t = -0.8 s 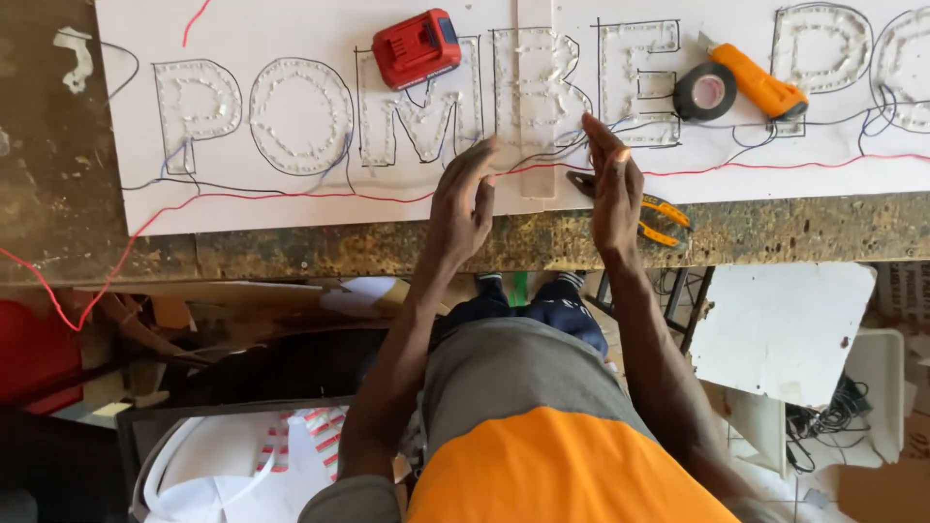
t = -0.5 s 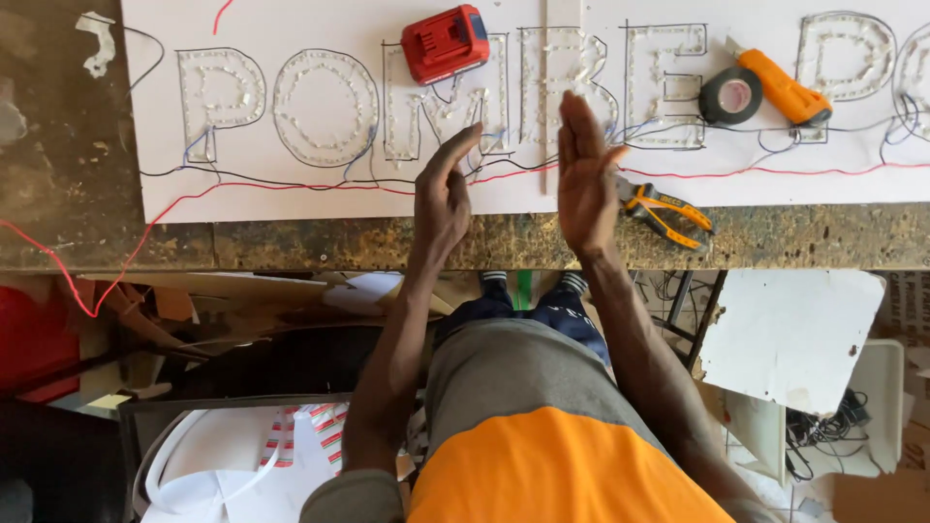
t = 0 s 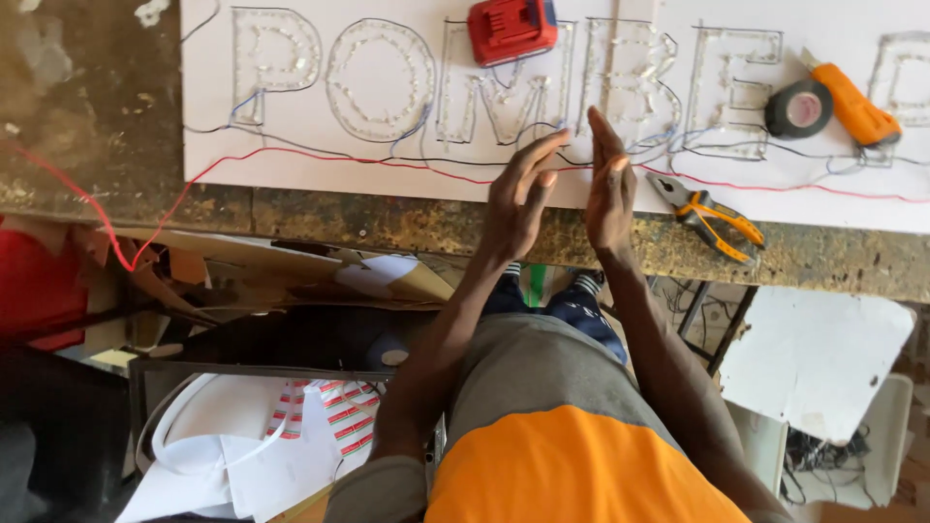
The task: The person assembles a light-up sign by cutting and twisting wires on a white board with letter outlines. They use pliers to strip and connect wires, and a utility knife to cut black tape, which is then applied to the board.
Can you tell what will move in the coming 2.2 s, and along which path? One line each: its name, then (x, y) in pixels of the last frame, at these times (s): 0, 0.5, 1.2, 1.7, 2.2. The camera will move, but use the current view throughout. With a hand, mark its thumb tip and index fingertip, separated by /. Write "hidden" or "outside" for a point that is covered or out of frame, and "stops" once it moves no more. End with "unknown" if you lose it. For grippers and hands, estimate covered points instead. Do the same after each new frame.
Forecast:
left hand: (554, 174)/(564, 136) (432, 137)/(414, 113) (541, 144)/(543, 134) (696, 156)/(704, 151) (873, 99)/(874, 90)
right hand: (629, 157)/(595, 113) (562, 184)/(544, 140) (572, 184)/(560, 151) (815, 179)/(799, 167) (891, 100)/(900, 82)

